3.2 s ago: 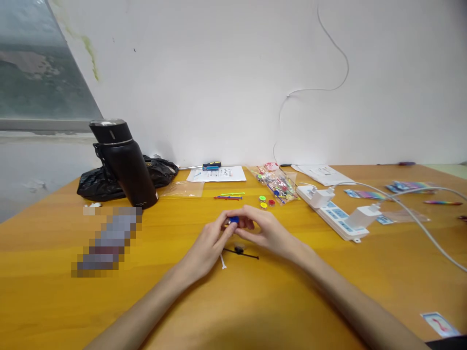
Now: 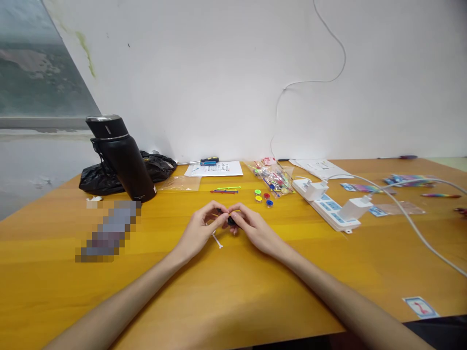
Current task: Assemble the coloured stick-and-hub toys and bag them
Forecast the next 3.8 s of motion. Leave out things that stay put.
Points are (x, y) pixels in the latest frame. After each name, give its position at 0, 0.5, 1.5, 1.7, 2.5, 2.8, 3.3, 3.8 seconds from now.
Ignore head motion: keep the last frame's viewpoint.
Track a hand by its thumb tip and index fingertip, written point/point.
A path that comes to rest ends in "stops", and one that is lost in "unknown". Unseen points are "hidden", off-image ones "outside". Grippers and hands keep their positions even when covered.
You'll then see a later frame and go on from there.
black round hub: (231, 221) (228, 211) (228, 212) (227, 216) (224, 217) (226, 218) (216, 215) hidden
black plastic stick: (229, 219) (227, 209) (230, 212) (228, 216) (229, 222) (230, 221) (222, 233) (226, 203)
left hand: (229, 214)/(228, 216) (225, 208)/(221, 203) (230, 216)/(230, 211) (231, 219)/(229, 223) (228, 216)/(228, 226) (227, 218)/(228, 230) (217, 208)/(222, 220) (222, 207)/(218, 213)
right hand: (232, 214)/(227, 217) (235, 216)/(231, 215) (232, 216)/(229, 211) (230, 220)/(229, 216) (229, 220)/(229, 219) (229, 223)/(230, 223) (224, 234)/(226, 235) (237, 207)/(238, 206)

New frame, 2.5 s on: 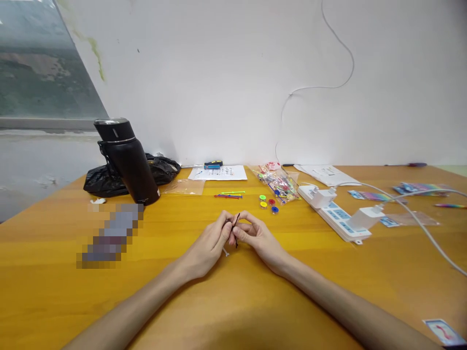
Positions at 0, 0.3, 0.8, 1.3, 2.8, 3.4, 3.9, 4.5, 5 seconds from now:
black round hub: (230, 225) (231, 226) (222, 223) hidden hidden (198, 207) (222, 213) (241, 209) (264, 210)
black plastic stick: (235, 229) (236, 229) (227, 241) (231, 210) (230, 204) (227, 200) stops
left hand: (233, 224)/(234, 234) (232, 226)/(233, 238) (223, 215)/(227, 227) (228, 213)/(223, 220) (205, 204)/(205, 203) (204, 210)/(204, 202) (225, 220)/(230, 211) (226, 222)/(228, 213) (227, 235)/(232, 235)
right hand: (235, 228)/(235, 226) (235, 231)/(236, 230) (229, 243)/(231, 243) (243, 214)/(243, 213) (243, 204)/(243, 212) (237, 191)/(239, 201) (227, 221)/(226, 209) (241, 210)/(238, 204) (284, 205)/(287, 208)

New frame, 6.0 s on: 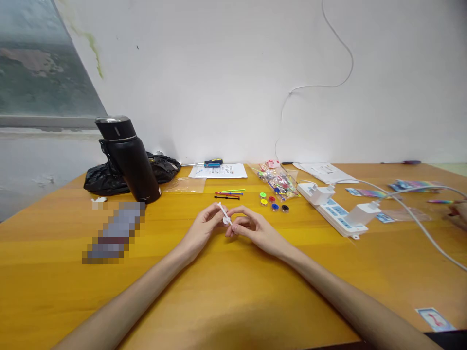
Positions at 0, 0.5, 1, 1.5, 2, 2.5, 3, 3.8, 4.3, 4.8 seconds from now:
white round hub: (226, 220) (232, 218) (231, 219) (227, 223) (218, 222) hidden hidden hidden (215, 222) (215, 212)
white plastic stick: (226, 217) (232, 215) (232, 217) (241, 222) (256, 234) (233, 214) (232, 207) (232, 211) (230, 196) (229, 195)
left hand: (227, 210)/(227, 215) (233, 216)/(234, 219) (238, 224)/(231, 219) (235, 226)/(234, 224) (230, 221)/(230, 219) (233, 219)/(232, 228) (225, 208)/(225, 219) (224, 206)/(223, 220) (225, 206)/(227, 220) (221, 211)/(218, 207)
right hand: (232, 226)/(227, 218) (233, 221)/(233, 219) (234, 220)/(233, 219) (233, 222)/(238, 231) (242, 211)/(237, 212) (248, 200)/(244, 200) (244, 207)/(243, 204) (240, 214)/(239, 215) (239, 198)/(241, 200) (237, 198)/(233, 200)

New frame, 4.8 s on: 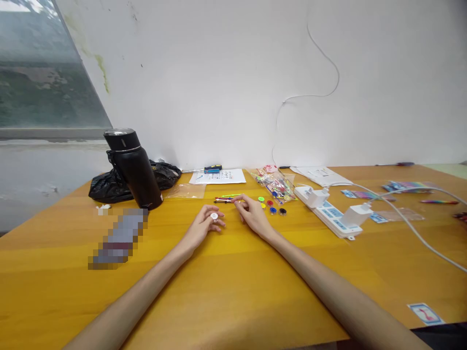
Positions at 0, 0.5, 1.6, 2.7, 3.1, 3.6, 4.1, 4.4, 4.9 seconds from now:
white round hub: (215, 216) (220, 216) (269, 184) (254, 202) stops
left hand: (220, 214)/(218, 211) (224, 219)/(223, 209) (223, 223)/(227, 218) (212, 218)/(221, 214) (213, 222)/(222, 219) (216, 224)/(224, 221) (225, 233)/(231, 221) stops
right hand: (236, 202)/(232, 204) (222, 224)/(218, 217) (267, 185)/(268, 183) (224, 230)/(228, 234) (238, 234)/(229, 225) (266, 266)/(252, 249) stops

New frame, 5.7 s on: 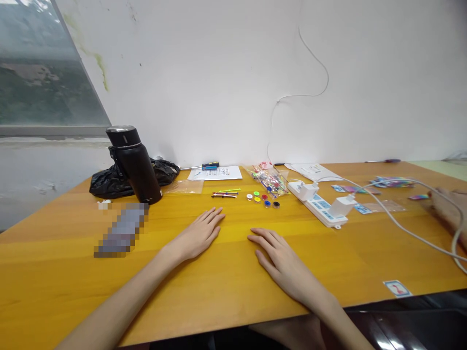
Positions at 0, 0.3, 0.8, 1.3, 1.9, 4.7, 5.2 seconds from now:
black round hub: (277, 204) (277, 204) (277, 204) (277, 204) (276, 203) (224, 216) (224, 216)
black plastic stick: (224, 197) (224, 197) (225, 197) (227, 205) (229, 205) (232, 208) (231, 209)
left hand: (221, 228)/(225, 216) (215, 217)/(219, 209) (215, 213)/(217, 201) (214, 214)/(222, 208) (214, 215)/(223, 209) stops
right hand: (259, 251)/(247, 239) (259, 251)/(248, 239) (259, 250)/(247, 238) (259, 250)/(249, 238) (271, 203)/(273, 201) unknown

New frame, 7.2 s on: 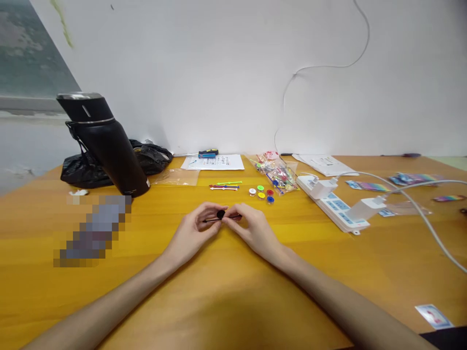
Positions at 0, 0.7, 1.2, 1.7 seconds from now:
black plastic stick: (221, 219) (222, 221) (224, 223) (217, 210)
left hand: (223, 222)/(225, 212) (225, 223)/(227, 214) (228, 226)/(230, 217) (218, 210)/(217, 205)
right hand: (226, 220)/(225, 220) (226, 222)/(221, 216) (227, 226)/(224, 222) (233, 211)/(233, 220)

